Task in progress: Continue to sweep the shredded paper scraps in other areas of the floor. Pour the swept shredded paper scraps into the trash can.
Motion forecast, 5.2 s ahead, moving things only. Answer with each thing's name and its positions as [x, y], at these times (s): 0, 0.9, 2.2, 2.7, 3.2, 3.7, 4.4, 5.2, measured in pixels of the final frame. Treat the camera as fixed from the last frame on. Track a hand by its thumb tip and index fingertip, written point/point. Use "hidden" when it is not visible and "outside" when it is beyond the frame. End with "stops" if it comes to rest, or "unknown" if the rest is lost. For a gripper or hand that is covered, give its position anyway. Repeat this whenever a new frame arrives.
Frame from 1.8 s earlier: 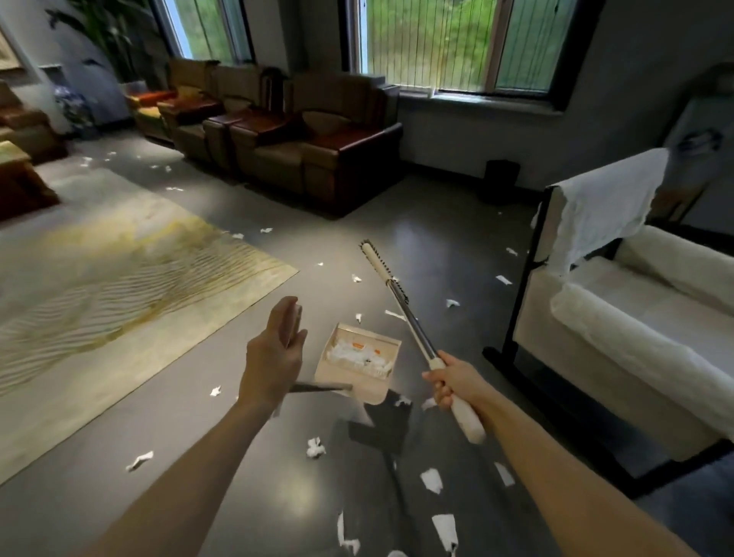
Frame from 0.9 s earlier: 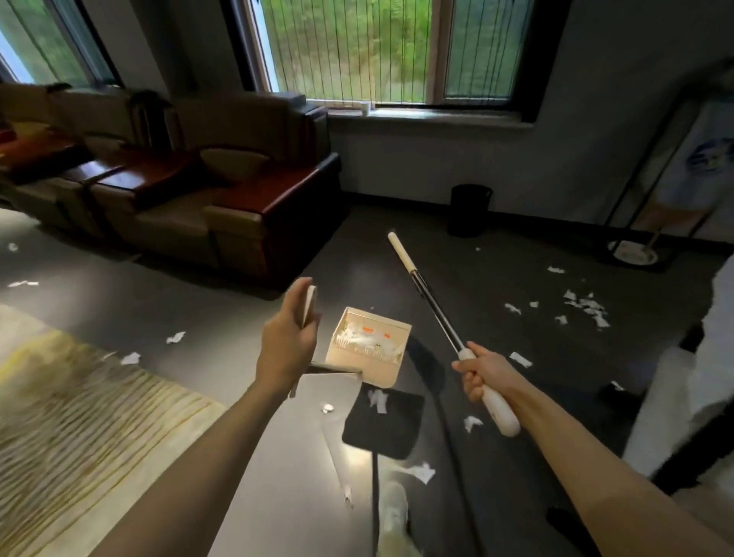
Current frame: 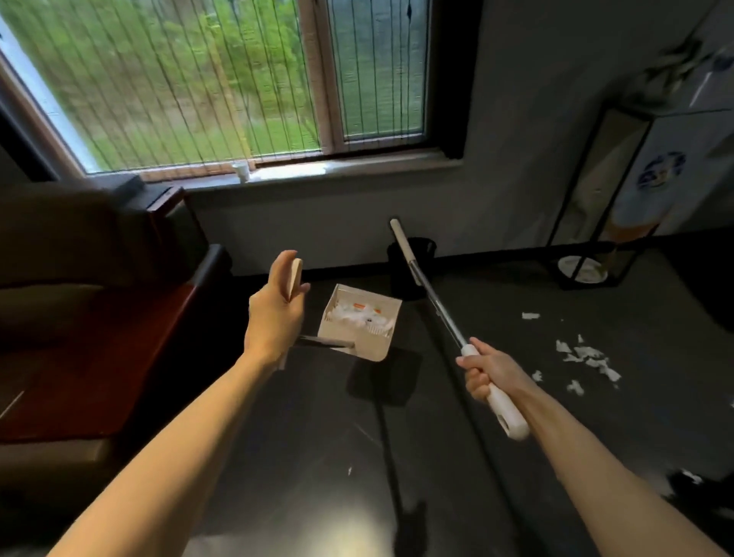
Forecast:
broom with white handle: [442, 310] [423, 191] [417, 190] [426, 201] [427, 200] [428, 207] [438, 217] [436, 209]
beige long-handled dustpan: [357, 326] [372, 168] [366, 166] [379, 172] [375, 167] [391, 180] [398, 187] [394, 187]
bunch of white paper scraps: [359, 317] [384, 198] [383, 192] [395, 200] [386, 196] [401, 214] stops
left hand: [303, 284]/[292, 251] [373, 162]/[381, 142] [388, 207]/[380, 211] [393, 226]/[388, 227] [393, 226]/[386, 225] [389, 244]/[383, 243] [392, 252]/[388, 250] [389, 258]/[384, 257]
right hand: [457, 368]/[466, 338] [420, 216]/[437, 211] [412, 212]/[426, 208] [420, 224]/[436, 220] [420, 221]/[436, 218] [420, 226]/[436, 224] [432, 235]/[446, 232] [429, 229]/[444, 226]

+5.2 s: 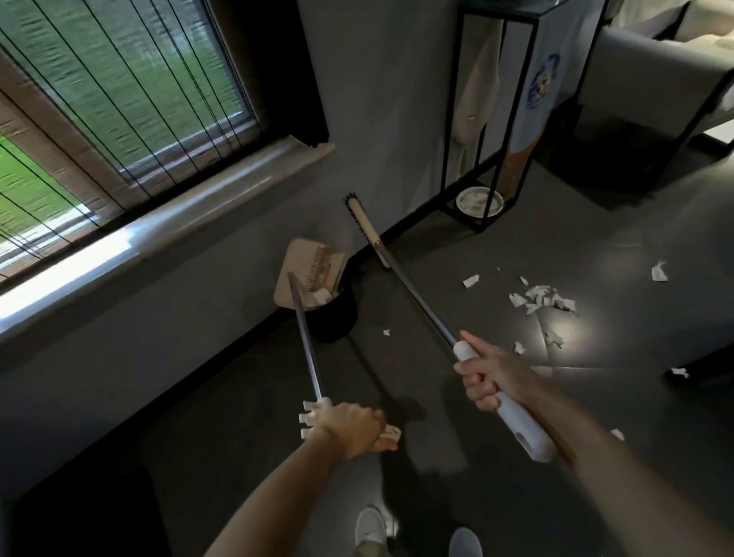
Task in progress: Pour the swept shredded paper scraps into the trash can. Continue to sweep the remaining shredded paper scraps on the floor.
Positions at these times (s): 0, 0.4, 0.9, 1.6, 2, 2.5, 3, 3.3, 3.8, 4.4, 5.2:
broom with white handle: [427, 308] [419, 318] [414, 308] [420, 312] [431, 307] [469, 281] [551, 349] [685, 551] hidden hidden hidden
beige long-handled dustpan: [307, 278] [291, 280] [303, 288] [297, 278] [301, 269] [354, 307] [473, 499] outside outside hidden hidden
bunch of white paper scraps: [321, 295] [312, 302] [317, 305] [319, 316] [319, 316] [319, 316] [319, 316] [319, 316] [319, 316] hidden hidden
left hand: [395, 438]/[369, 419] [378, 412]/[352, 390] [378, 457]/[350, 432] [373, 453]/[345, 426] [335, 380]/[309, 370] [269, 140]/[230, 19] [473, 329]/[493, 287] [614, 495]/[665, 461] outside unknown
right hand: [454, 369]/[454, 328] [442, 374]/[443, 337] [439, 368]/[441, 328] [443, 366]/[444, 329] [450, 361]/[454, 322] [495, 343]/[497, 301] [558, 437]/[569, 385] outside unknown

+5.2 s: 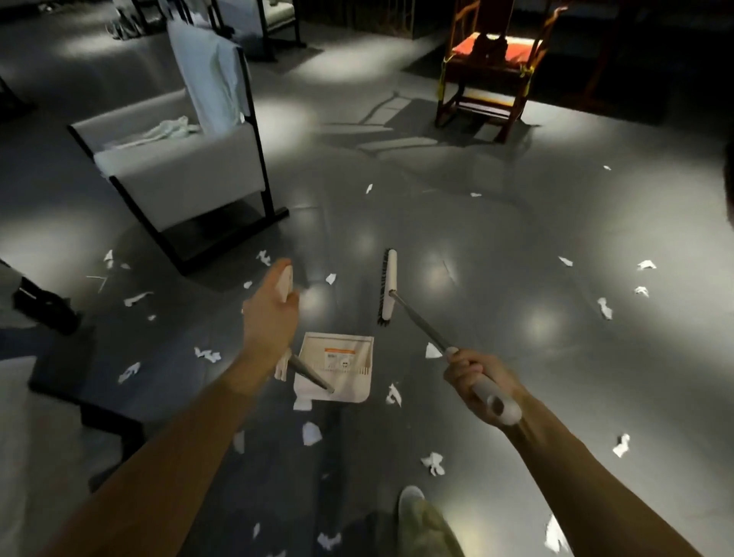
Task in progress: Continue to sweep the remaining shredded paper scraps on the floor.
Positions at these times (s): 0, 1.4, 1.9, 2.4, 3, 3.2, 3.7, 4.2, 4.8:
broom with white handle: [423, 325] [377, 74] [393, 94] [398, 113] [367, 130] [346, 130] [303, 153] [354, 147] [378, 156]
beige long-handled dustpan: [331, 370] [353, 87] [375, 93] [412, 109] [404, 124] [385, 123] [357, 138] [385, 130] [436, 143]
left hand: [292, 290]/[289, 259] [334, 69]/[328, 62] [355, 81]/[347, 75] [390, 104]/[378, 103] [386, 123]/[372, 121] [371, 123]/[357, 122] [347, 142]/[332, 143] [374, 132]/[360, 132] [427, 150]/[414, 151]
right hand: [464, 370]/[464, 354] [392, 84]/[387, 81] [406, 99]/[403, 99] [415, 116]/[407, 118] [389, 125]/[373, 133] [366, 126]/[350, 132] [321, 148]/[311, 156] [368, 141]/[363, 145] [394, 147]/[385, 156]

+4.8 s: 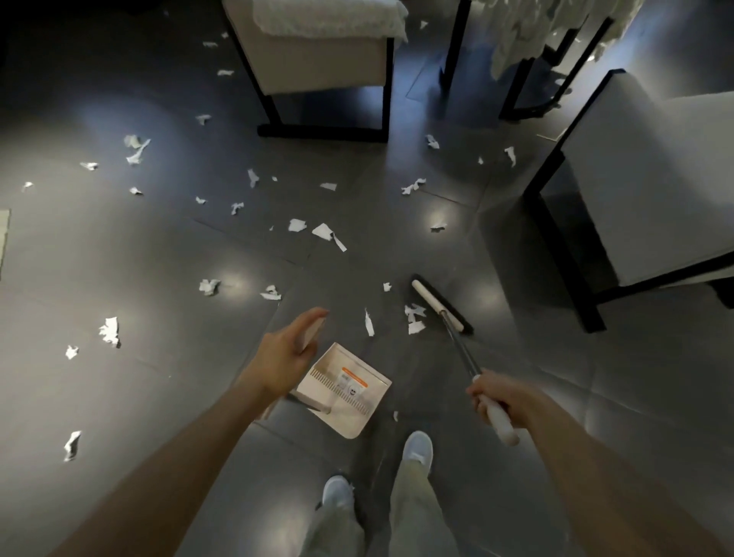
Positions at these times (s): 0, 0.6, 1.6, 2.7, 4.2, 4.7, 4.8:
broom with white handle: [462, 348] [416, 319] [427, 416] outside [469, 213] [538, 77] [551, 51]
beige long-handled dustpan: [341, 393] [346, 351] [315, 477] outside [401, 238] [478, 67] [492, 42]
left hand: [316, 336]/[327, 306] [311, 297]/[321, 272] [287, 425]/[301, 388] outside [382, 175]/[391, 149] [467, 16]/outside outside
right hand: [470, 393]/[471, 378] [422, 356]/[424, 342] [430, 473]/[443, 438] outside [474, 254]/[485, 240] [534, 94]/[542, 99] [548, 69]/[547, 74]

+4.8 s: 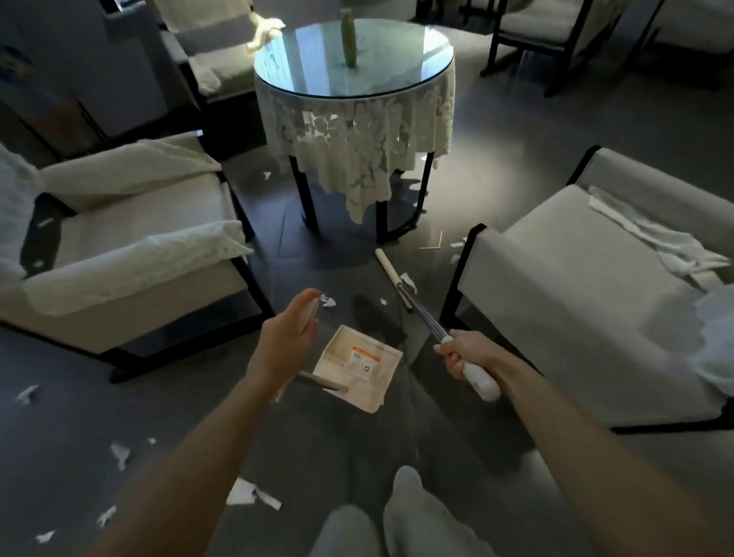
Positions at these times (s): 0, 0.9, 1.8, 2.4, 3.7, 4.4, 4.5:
broom with white handle: [427, 318] [460, 155] [415, 208] [392, 215] [404, 377] [372, 413] [368, 401]
beige long-handled dustpan: [356, 371] [387, 159] [360, 192] [333, 245] [353, 517] [346, 479] [343, 482]
small pile of paper scraps and sticks: hidden hidden hidden hidden [351, 423] [323, 460] [314, 464]
left hand: [315, 318]/[317, 290] [372, 132]/[374, 117] [343, 163]/[348, 148] [300, 213]/[298, 194] [290, 477]/[280, 446] [285, 433]/[276, 404] [278, 447]/[266, 419]
right hand: [437, 352]/[435, 340] [457, 174]/[455, 169] [420, 222]/[422, 229] [406, 223]/[406, 225] [438, 398]/[427, 377] [407, 414]/[399, 411] [399, 405]/[387, 400]

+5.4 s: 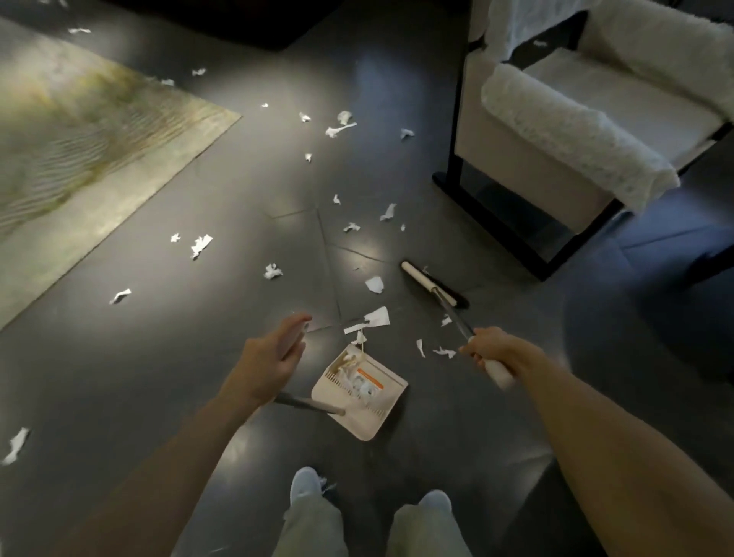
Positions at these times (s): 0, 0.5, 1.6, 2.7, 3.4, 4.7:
broom with white handle: [455, 318] [379, 323] [451, 349] [345, 416] [186, 392] [9, 531]
beige long-handled dustpan: [357, 394] [252, 386] [301, 383] [264, 429] outside outside
small pile of paper scraps and sticks: [347, 368] [255, 360] [303, 357] [277, 408] outside outside
left hand: [305, 342]/[309, 316] [223, 345]/[231, 316] [289, 341]/[294, 318] [229, 362]/[240, 330] outside outside
right hand: [464, 350]/[469, 339] [385, 360]/[393, 347] [460, 393]/[473, 367] [372, 465]/[375, 432] [191, 438]/[218, 405] outside/[52, 536]

